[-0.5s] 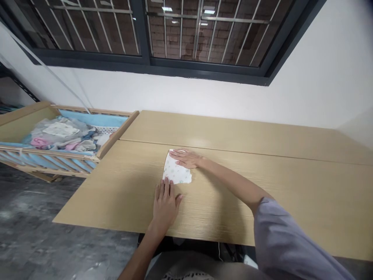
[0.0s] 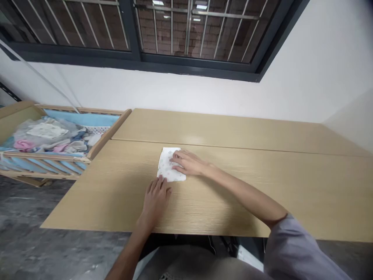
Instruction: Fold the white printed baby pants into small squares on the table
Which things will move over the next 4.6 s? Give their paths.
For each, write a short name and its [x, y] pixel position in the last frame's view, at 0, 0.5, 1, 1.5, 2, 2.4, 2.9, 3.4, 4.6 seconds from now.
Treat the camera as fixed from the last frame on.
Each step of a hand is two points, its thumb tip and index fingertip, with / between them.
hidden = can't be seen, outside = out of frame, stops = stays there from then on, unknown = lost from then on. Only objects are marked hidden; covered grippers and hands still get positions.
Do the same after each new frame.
white printed baby pants: [171, 165] [172, 164] [175, 168] [176, 164] [174, 164] [177, 164] [174, 163] [179, 166] [176, 174]
left hand: [169, 189]/[168, 182] [158, 184]/[164, 181] [163, 166]/[164, 166] [165, 157]/[166, 156] [178, 169]/[171, 156] [176, 171]/[168, 156] [168, 172]/[171, 162] [172, 172]/[167, 165] [191, 203]/[183, 192]
right hand: [174, 169]/[170, 163] [183, 181]/[180, 181] [186, 166]/[182, 165] [187, 158]/[186, 154] [177, 169]/[176, 157] [182, 170]/[183, 156] [185, 172]/[179, 160] [181, 156]/[183, 146] [174, 192]/[162, 181]

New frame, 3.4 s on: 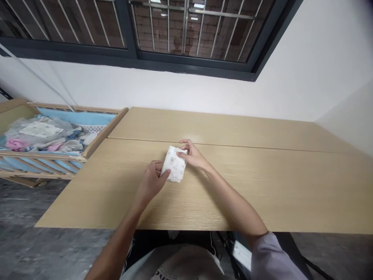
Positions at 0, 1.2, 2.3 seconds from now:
white printed baby pants: [175, 164] [173, 172] [173, 173]
left hand: [169, 170]/[164, 163] [188, 200]/[179, 189] [187, 200]/[179, 182]
right hand: [177, 154]/[179, 144] [170, 189]/[158, 179] [169, 167]/[161, 160]

